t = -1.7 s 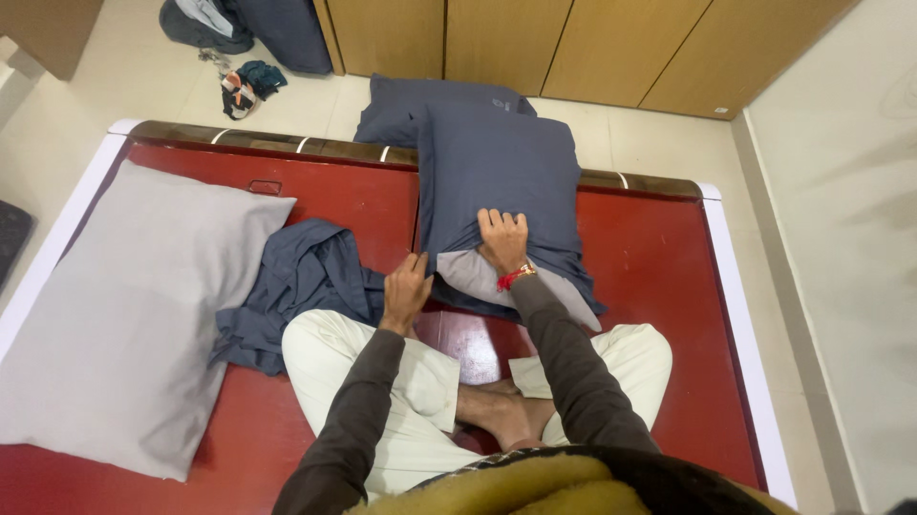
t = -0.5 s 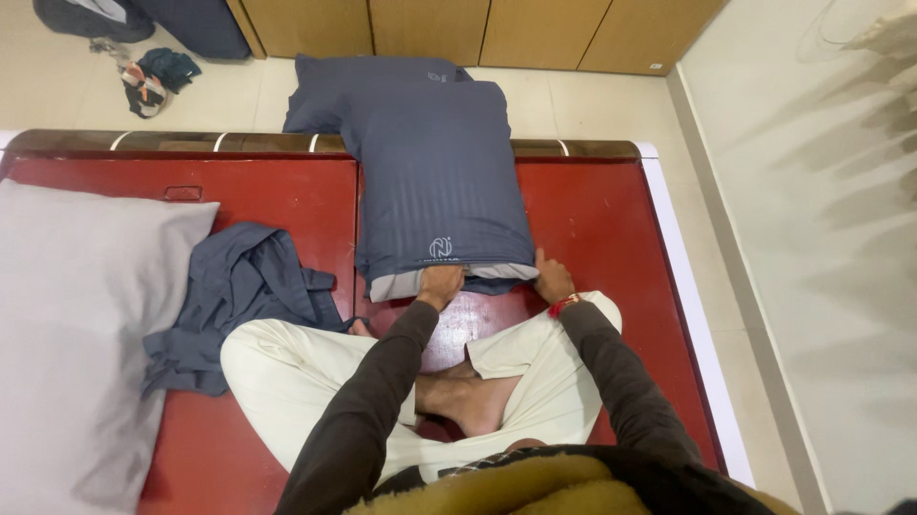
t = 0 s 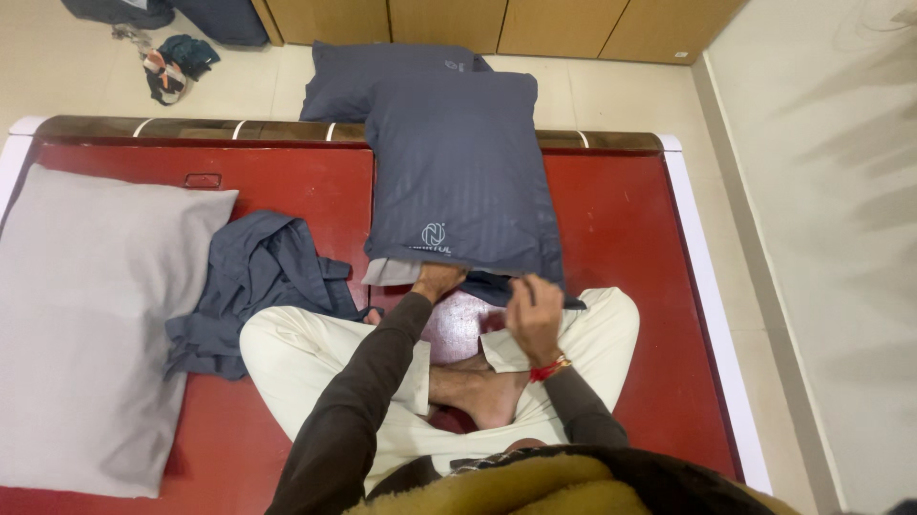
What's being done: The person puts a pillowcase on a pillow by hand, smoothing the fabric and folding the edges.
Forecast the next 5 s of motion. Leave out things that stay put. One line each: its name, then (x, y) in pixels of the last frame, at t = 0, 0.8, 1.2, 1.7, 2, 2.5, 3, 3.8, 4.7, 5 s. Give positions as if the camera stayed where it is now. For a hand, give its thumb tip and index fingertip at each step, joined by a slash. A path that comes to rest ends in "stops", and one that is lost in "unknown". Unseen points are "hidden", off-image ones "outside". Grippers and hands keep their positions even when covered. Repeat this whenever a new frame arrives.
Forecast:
pillow in navy pillowcase: (461, 183) (467, 200) (465, 201) (469, 197) (471, 203) (464, 196) (460, 197) (455, 200) (455, 211) (463, 220)
left hand: (465, 273)/(468, 260) (396, 279)/(372, 253) (412, 275)/(404, 259) (400, 285)/(399, 254) (402, 294)/(403, 259) (410, 315)/(421, 278) (421, 324)/(432, 299) (395, 291)/(389, 287) (390, 298)/(382, 287) (402, 303)/(399, 299)
right hand: (514, 294)/(516, 276) (453, 330)/(451, 325) (416, 312)/(425, 282) (418, 301)/(426, 288) (410, 313)/(413, 299) (435, 320)/(442, 305) (443, 297)/(436, 292) (524, 323)/(520, 310) (536, 306)/(536, 305) (533, 300)/(542, 305)

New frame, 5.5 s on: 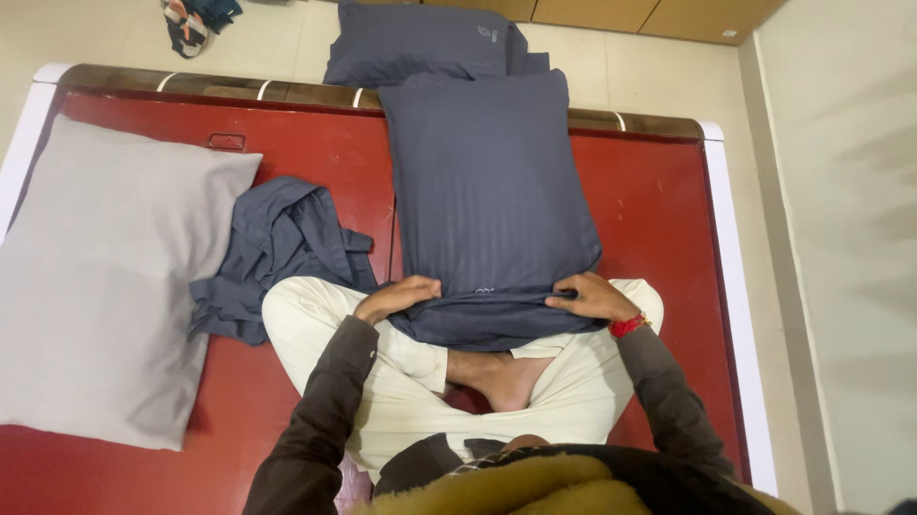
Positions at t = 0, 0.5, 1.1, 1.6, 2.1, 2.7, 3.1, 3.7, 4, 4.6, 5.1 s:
pillow in navy pillowcase: (490, 205) (492, 206) (484, 225) (477, 227) (488, 195) (480, 159) (472, 177) (475, 187) (474, 190) (479, 174) (485, 184)
left hand: (438, 288)/(439, 299) (437, 316)/(437, 304) (446, 350)/(457, 345) (478, 364)/(486, 313) (402, 181)/(384, 165) (360, 191)/(352, 200) (350, 200)/(342, 209) (337, 202)/(335, 206) (353, 185)/(338, 171) (455, 143)/(444, 108) (458, 164)/(449, 129)
right hand: (556, 298)/(563, 301) (585, 284)/(590, 287) (584, 288)/(584, 287) (573, 176)/(579, 201) (642, 185)/(653, 190) (664, 160)/(686, 148) (659, 222)/(663, 216) (650, 231)/(661, 219) (681, 208)/(689, 180) (513, 153)/(523, 128) (522, 173)/(534, 144)

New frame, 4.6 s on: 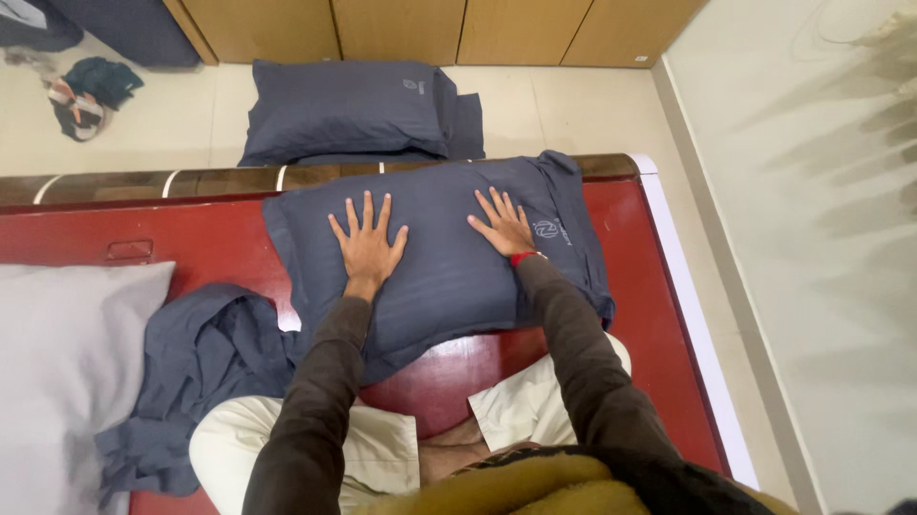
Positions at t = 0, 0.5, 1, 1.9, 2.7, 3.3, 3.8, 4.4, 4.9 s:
pillow in navy pillowcase: (437, 260) (445, 271) (456, 272) (457, 272) (463, 332) (458, 299) (457, 286) (437, 242) (441, 240)
left hand: (407, 235)/(389, 200) (413, 257)/(398, 220) (410, 275)/(401, 235) (190, 196)/(203, 218) (395, 259)/(374, 216) (421, 287)/(411, 254) (327, 252)/(295, 260) (291, 242)/(269, 250) (298, 276)/(292, 291)
right hand: (471, 233)/(478, 202) (484, 253)/(492, 219) (493, 264)/(502, 227) (667, 207)/(642, 189) (521, 232)/(551, 183) (492, 266)/(501, 232) (586, 250)/(594, 277) (613, 243)/(628, 231) (623, 260)/(637, 245)

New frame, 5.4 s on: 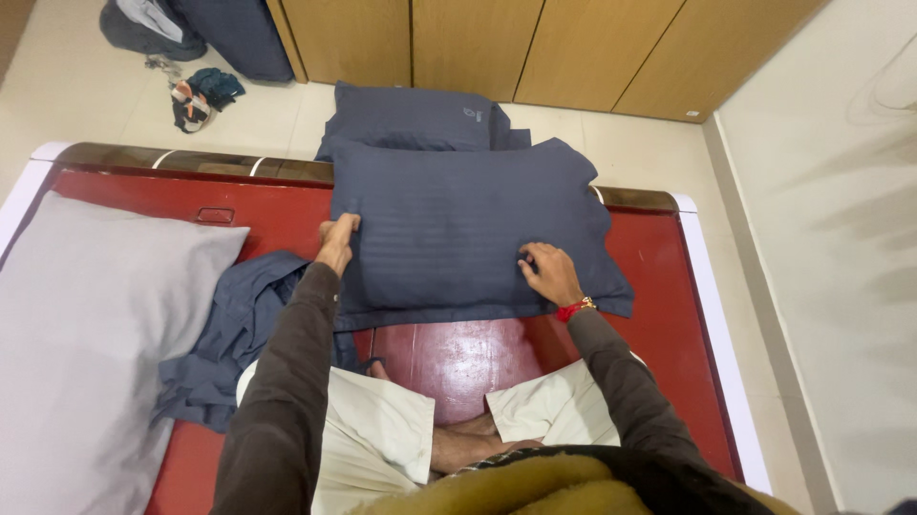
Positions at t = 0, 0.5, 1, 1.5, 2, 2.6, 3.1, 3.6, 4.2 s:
pillow in navy pillowcase: (470, 232) (500, 275) (478, 294) (470, 265) (469, 260) (477, 280) (476, 303) (463, 320) (462, 328)
left hand: (355, 213)/(349, 216) (386, 296)/(358, 279) (392, 249)/(376, 223) (440, 247)/(435, 215) (437, 239)/(431, 209) (374, 279)/(355, 254) (341, 295)/(348, 312) (310, 325)/(326, 316) (334, 343)/(333, 334)
right hand: (522, 263)/(523, 252) (592, 322)/(569, 295) (482, 329)/(483, 308) (509, 242)/(520, 215) (510, 242)/(520, 216) (568, 287)/(578, 264) (602, 326)/(603, 322) (605, 344)/(601, 338) (610, 355)/(615, 334)

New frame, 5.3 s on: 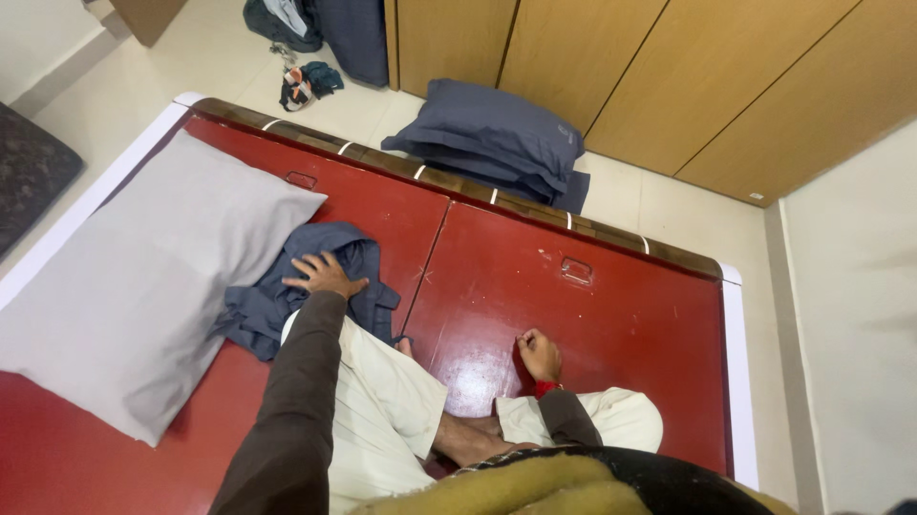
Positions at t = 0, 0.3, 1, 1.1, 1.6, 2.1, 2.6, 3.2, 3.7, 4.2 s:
crumpled navy pillowcase: (312, 286) (335, 281) (558, 289) (554, 286) (662, 318) (704, 361) stops
light grey pillow: (155, 275) (155, 275) (155, 275) (155, 275) (123, 254) (430, 192) (523, 277) (511, 261) (512, 261) (517, 267)
left hand: (360, 276)/(329, 246) (354, 257)/(344, 245) (424, 313)/(426, 301) (353, 262)/(339, 253) (173, 256)/(163, 244) (379, 242)/(385, 225) (491, 322)/(490, 310) (457, 246)/(454, 217) (456, 251)/(453, 220) (451, 267)/(450, 239)
right hand: (514, 343)/(519, 324) (511, 346)/(517, 322) (536, 333)/(558, 315) (542, 337)/(562, 317) (720, 369)/(736, 361) (733, 434)/(738, 435) (708, 357)/(735, 343) (537, 271)/(552, 243) (540, 278)/(557, 251) (544, 297)/(558, 269)

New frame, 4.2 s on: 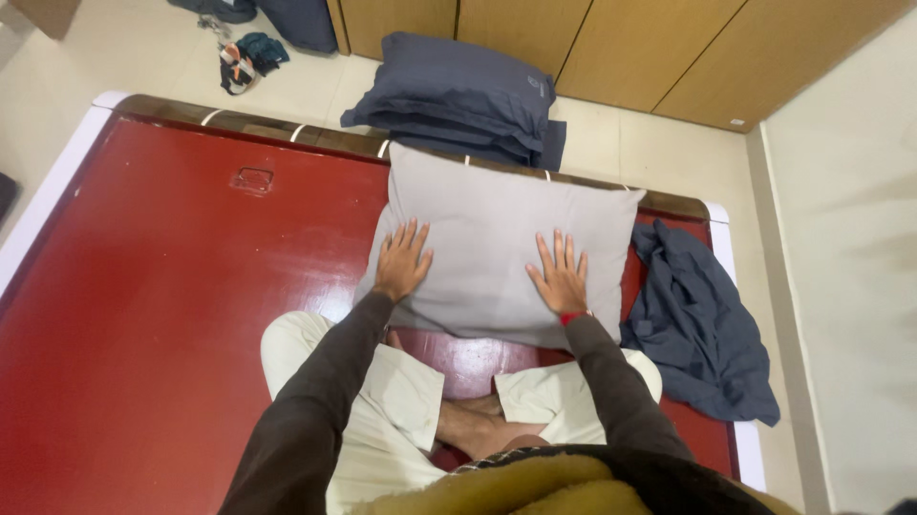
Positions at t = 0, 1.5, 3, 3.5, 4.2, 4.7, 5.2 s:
light grey pillow: (499, 246) (497, 237) (494, 259) (492, 255) (498, 237) (495, 223) (497, 216)
left hand: (429, 254)/(425, 225) (465, 232)/(466, 202) (396, 261)/(378, 234) (397, 267)/(379, 243) (460, 258)/(458, 222) (463, 242)/(459, 207) (439, 218)/(429, 184)
right hand: (529, 273)/(541, 242) (545, 241)/(554, 213) (585, 260)/(610, 234) (519, 275)/(527, 244) (537, 264)/(550, 231) (536, 251)/(551, 218) (495, 226)/(506, 192)

